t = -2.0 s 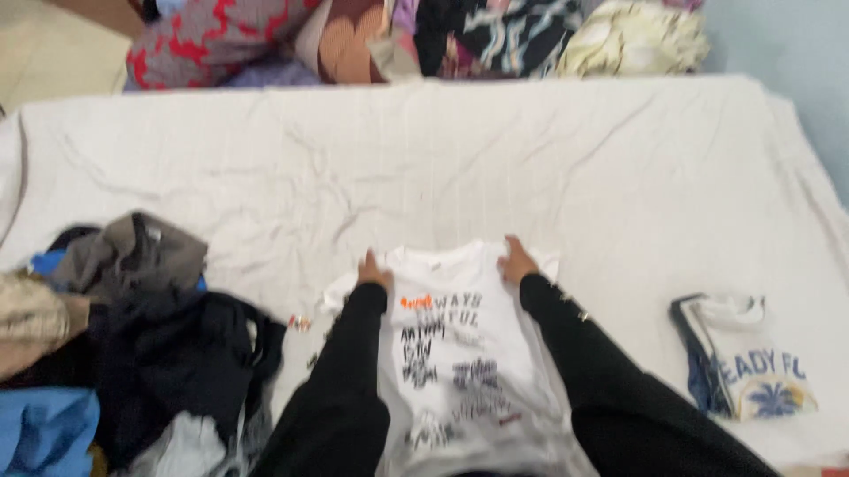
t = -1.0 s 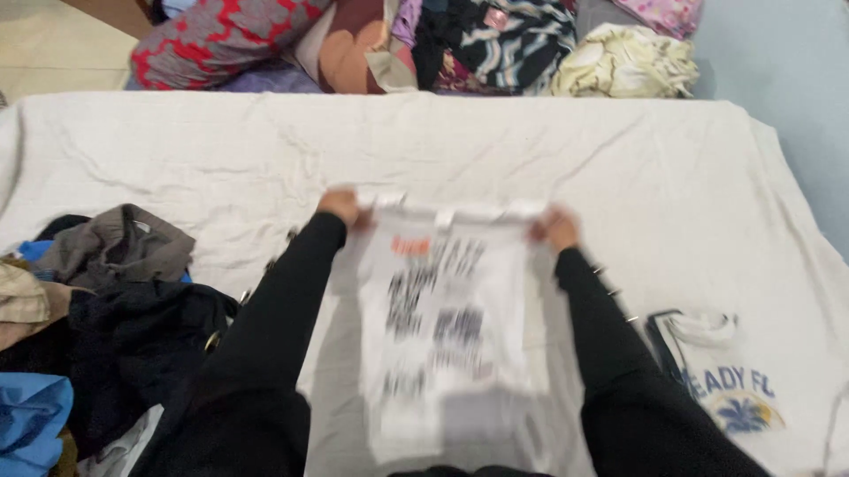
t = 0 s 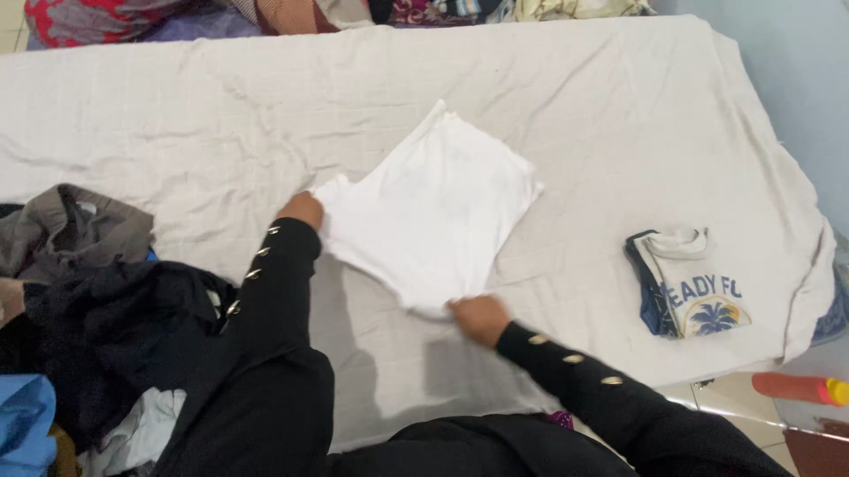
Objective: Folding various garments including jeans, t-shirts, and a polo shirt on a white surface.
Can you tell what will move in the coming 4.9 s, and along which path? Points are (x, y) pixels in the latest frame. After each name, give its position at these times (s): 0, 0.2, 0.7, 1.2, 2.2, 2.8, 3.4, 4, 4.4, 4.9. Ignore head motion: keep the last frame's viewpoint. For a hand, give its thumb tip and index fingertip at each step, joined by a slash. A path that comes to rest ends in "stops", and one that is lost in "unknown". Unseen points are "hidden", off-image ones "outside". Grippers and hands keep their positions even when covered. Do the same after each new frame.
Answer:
white printed t-shirt: (431, 215) (393, 237) (378, 239) (380, 240) (381, 249) (368, 240) (370, 238) (364, 226) (361, 231) (363, 233)
left hand: (314, 209)/(316, 210) (277, 226)/(275, 225) (376, 382)/(361, 355) (380, 351)/(388, 349) (382, 362)/(382, 349) (374, 345)/(362, 323) (353, 309)/(333, 316) (320, 315)/(313, 329) (326, 332)/(318, 344) (326, 349)/(320, 339)
right hand: (459, 312)/(453, 306) (387, 347)/(384, 343) (487, 236)/(503, 226) (512, 206)/(504, 201) (506, 228)/(509, 217) (481, 238)/(469, 225) (485, 216)/(480, 207) (468, 174)/(473, 177) (482, 196)/(490, 199) (493, 192)/(493, 194)

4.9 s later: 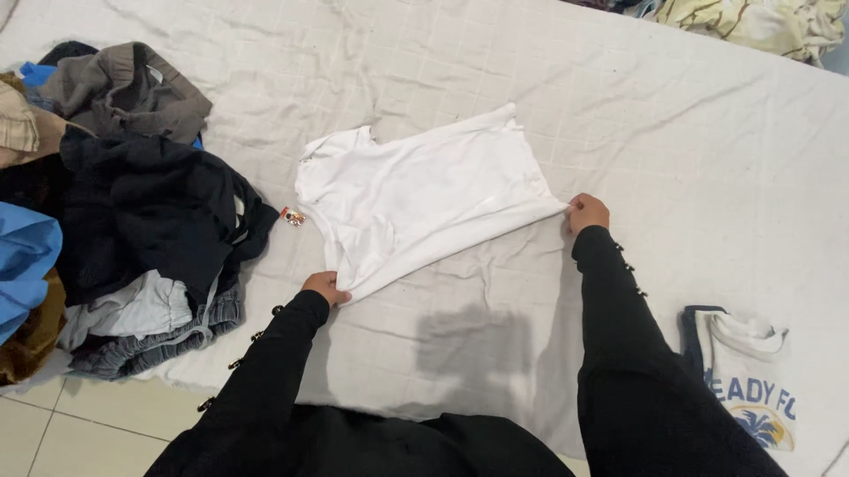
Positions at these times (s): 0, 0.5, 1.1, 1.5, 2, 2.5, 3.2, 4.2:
white printed t-shirt: (424, 199) (427, 195) (444, 264) (439, 265) (440, 266) (442, 277) (441, 289) (442, 290)
left hand: (351, 297)/(347, 284) (353, 290)/(347, 285) (332, 344)/(324, 335) (368, 268)/(368, 232) (356, 210)/(337, 191) (332, 236)/(338, 230) (324, 247)/(327, 244) (358, 321)/(357, 307)
right hand: (571, 205)/(570, 207) (539, 194)/(547, 201) (551, 311)/(557, 319) (477, 242)/(488, 210) (534, 205)/(527, 192) (543, 233)/(545, 222) (483, 244)/(481, 242) (386, 341)/(381, 323)

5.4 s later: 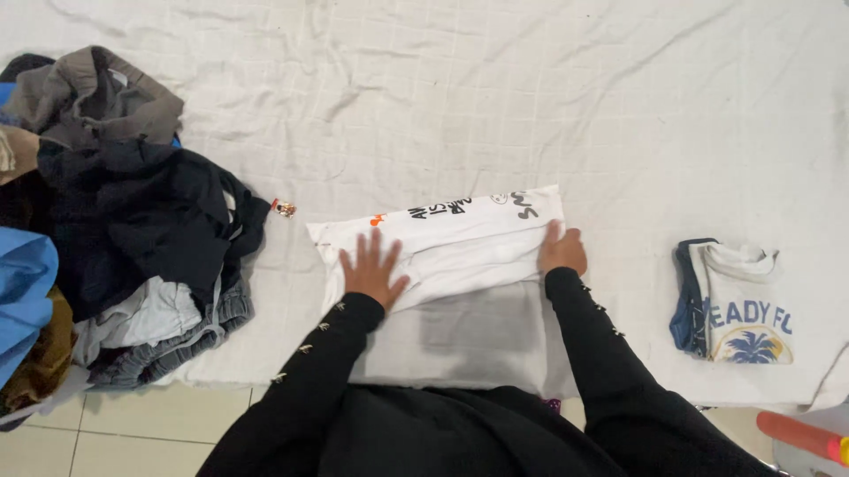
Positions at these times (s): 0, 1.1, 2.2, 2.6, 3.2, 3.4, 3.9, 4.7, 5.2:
white printed t-shirt: (440, 249) (396, 252) (366, 263) (372, 271) (373, 270) (372, 266) (375, 261) (497, 164) (486, 218)
left hand: (408, 277)/(397, 241) (432, 223)/(438, 204) (355, 302)/(332, 317) (339, 321)/(326, 317) (329, 327)/(314, 315) (360, 287)/(344, 256) (369, 271)/(353, 244) (401, 184)/(438, 195) (442, 253)/(433, 251)
right hand: (554, 221)/(565, 236) (446, 231)/(442, 232) (391, 257)/(404, 225) (382, 275)/(389, 241) (363, 323)/(348, 290) (360, 330)/(360, 313) (428, 236)/(445, 238) (479, 223)/(465, 202) (511, 255)/(522, 258)

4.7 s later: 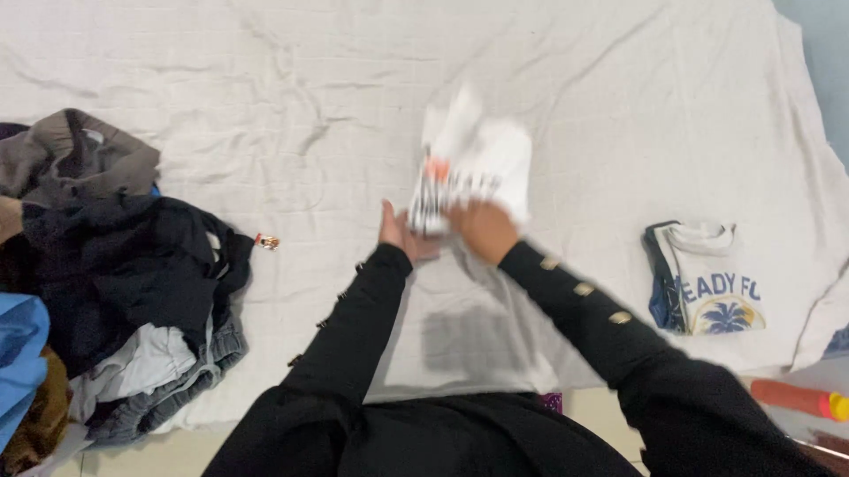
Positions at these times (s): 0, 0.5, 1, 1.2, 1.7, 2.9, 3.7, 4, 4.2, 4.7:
white printed t-shirt: (471, 170) (487, 197) (506, 128) (508, 127) (521, 176) outside outside outside outside (791, 364)
left hand: (383, 200)/(420, 206) (431, 263)/(423, 262) (458, 228)/(450, 199) (435, 212)/(418, 201) (444, 275)/(442, 279) (672, 178)/(700, 192) (628, 225)/(615, 213) (581, 227)/(574, 221) (512, 223)/(507, 214) (286, 227)/(273, 214)
right hand: (461, 226)/(445, 209) (498, 255)/(509, 257) (465, 213)/(487, 188) (486, 205)/(515, 197) (513, 258)/(492, 257) (717, 302)/(727, 291) (675, 274)/(719, 265) (670, 279)/(725, 266) (656, 276)/(711, 263) (426, 265)/(424, 228)

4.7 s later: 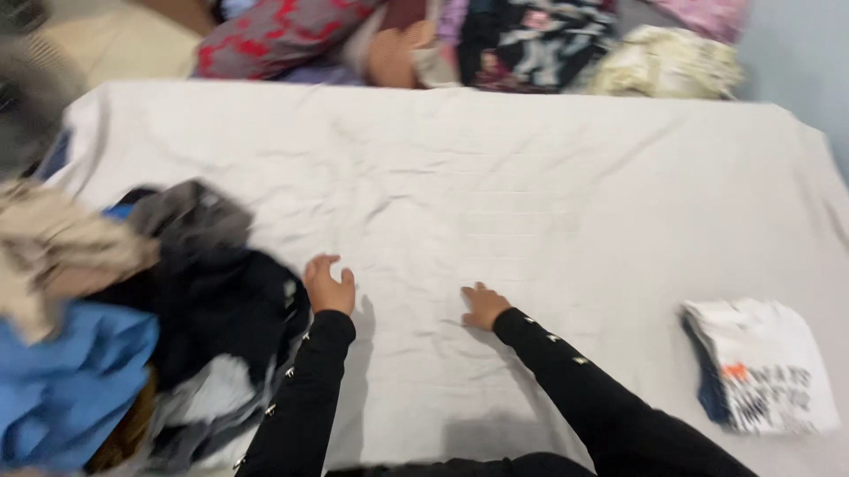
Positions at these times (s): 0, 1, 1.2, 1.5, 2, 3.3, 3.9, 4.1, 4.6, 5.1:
beige drawstring pants: (56, 245) (56, 245) (56, 245) (20, 194) (376, 91) (487, 204) (530, 167) (553, 139) (418, 266) (418, 265)
left hand: (349, 273)/(340, 261) (245, 301)/(242, 296) (225, 285)/(223, 285) (149, 275)/(107, 279) (399, 205)/(356, 159) (431, 120)/(436, 108) (458, 102)/(448, 103) (469, 80)/(475, 40) (331, 282)/(335, 286) (379, 325)/(365, 329)
right hand: (463, 320)/(464, 287) (233, 269)/(236, 251) (118, 228)/(156, 177) (132, 135)/(119, 122) (431, 70)/(435, 69) (569, 163)/(575, 132) (654, 105)/(655, 86) (652, 161)/(684, 143) (470, 330)/(473, 318) (558, 259)/(582, 249)

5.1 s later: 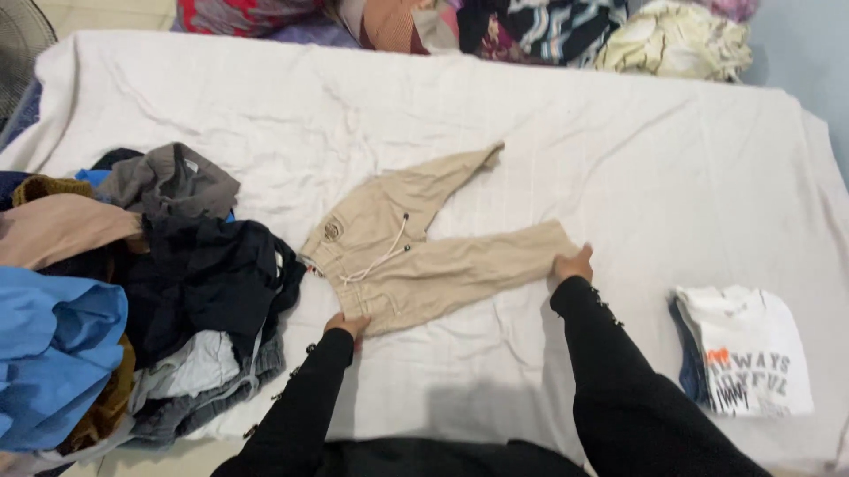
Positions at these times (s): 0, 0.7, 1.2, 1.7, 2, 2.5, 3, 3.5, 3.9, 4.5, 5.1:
beige drawstring pants: (414, 254) (405, 288) (421, 281) (439, 296) (438, 294) (449, 306) (440, 306) (437, 316) (431, 316) (442, 311) (445, 310)
left hand: (370, 315)/(355, 318) (330, 347)/(319, 342) (360, 228)/(358, 208) (415, 272)/(423, 262) (391, 314)/(401, 305) (384, 324)/(390, 315) (360, 347)/(367, 342) (406, 356)/(399, 354) (452, 385)/(462, 353) (403, 345)/(402, 304) (467, 328)/(477, 299)
right hand: (559, 255)/(585, 246) (574, 307)/(584, 324) (495, 272)/(498, 271) (459, 232)/(494, 232) (511, 246)/(523, 252) (506, 261)/(522, 243) (565, 325)/(566, 313) (454, 284)/(454, 282) (428, 291)/(440, 287) (525, 297)/(524, 285) (481, 322)/(482, 301)

